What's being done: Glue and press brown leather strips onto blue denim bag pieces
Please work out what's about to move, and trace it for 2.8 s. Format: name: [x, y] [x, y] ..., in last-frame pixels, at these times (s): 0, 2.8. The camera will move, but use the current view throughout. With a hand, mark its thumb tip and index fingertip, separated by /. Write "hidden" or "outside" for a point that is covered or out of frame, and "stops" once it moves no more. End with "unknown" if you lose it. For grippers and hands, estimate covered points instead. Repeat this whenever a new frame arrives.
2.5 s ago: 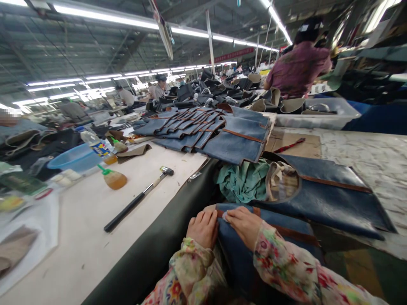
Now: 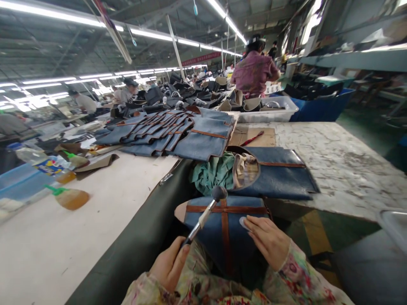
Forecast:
hammer with black handle: [197, 227] [77, 233]
small white pressing tool: [244, 222] [236, 220]
left hand: [189, 247]/[191, 250] [146, 255]/[149, 241]
right hand: [254, 234]/[243, 222] [240, 226]/[235, 213]

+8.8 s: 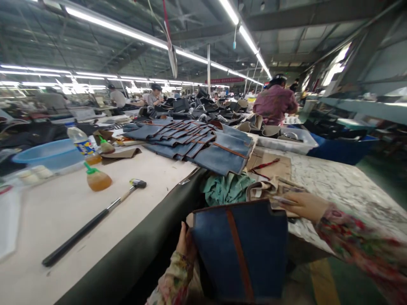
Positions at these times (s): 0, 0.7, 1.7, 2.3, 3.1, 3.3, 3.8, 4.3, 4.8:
small white pressing tool: [284, 202] [283, 264] [302, 261] [277, 235] [241, 226] [244, 228] [242, 228] [241, 228] [236, 220]
blue denim bag piece with brown strips: [238, 250] [242, 251] [233, 236] [231, 235] [235, 239] [238, 243] [238, 244] [237, 239] [236, 236]
left hand: [185, 219]/[200, 217] [240, 230]/[246, 222] [276, 245]/[279, 235] [270, 244]/[273, 234] [234, 236]/[237, 224] [234, 242]/[237, 228] [235, 233]/[236, 228] stops
right hand: [278, 202]/[278, 204] [291, 268]/[278, 254] [299, 267]/[293, 244] [287, 246]/[278, 233] [247, 235]/[240, 224] [250, 237]/[244, 225] [247, 231]/[240, 228] [246, 233]/[239, 227] [242, 228]/[236, 218]

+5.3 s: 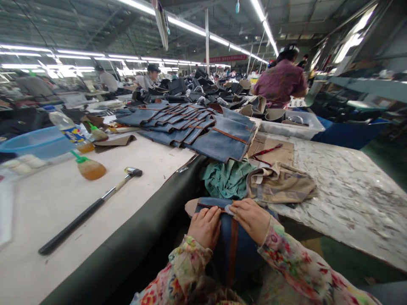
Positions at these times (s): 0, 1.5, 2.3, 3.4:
hammer with black handle: [97, 205] [97, 205] [193, 229] [216, 228]
small white pressing tool: [229, 209] [234, 218] [256, 232] [260, 232]
left hand: [218, 222]/[221, 210] [192, 212]/[194, 205] [183, 236]/[179, 248] [199, 245]/[199, 244]
right hand: [236, 216]/[227, 210] [241, 223]/[230, 218] [265, 246]/[256, 230] [269, 246]/[259, 230]

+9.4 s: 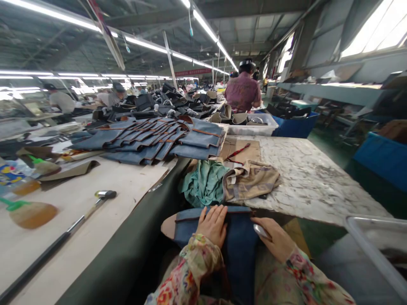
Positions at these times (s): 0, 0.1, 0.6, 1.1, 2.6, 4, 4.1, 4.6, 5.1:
small white pressing tool: [260, 230] [263, 243] [264, 252] [264, 257] [236, 219] [218, 224] [217, 224] [214, 218] [208, 221]
blue denim bag piece with brown strips: [226, 237] [226, 237] [221, 238] [216, 235] [212, 230] [214, 235] [213, 235] [212, 232] [212, 241]
left hand: [226, 223]/[229, 208] [227, 224]/[231, 210] [227, 223]/[232, 217] [230, 226]/[236, 221] [228, 227]/[232, 217] [210, 234]/[213, 224] [209, 236]/[213, 224] [211, 234]/[214, 225] [197, 237]/[201, 223]
right hand: [261, 231]/[252, 222] [265, 239]/[254, 228] [272, 252]/[256, 237] [272, 252]/[256, 238] [242, 227]/[235, 216] [222, 228]/[217, 225] [223, 228]/[217, 223] [219, 224]/[214, 217] [217, 227]/[207, 223]

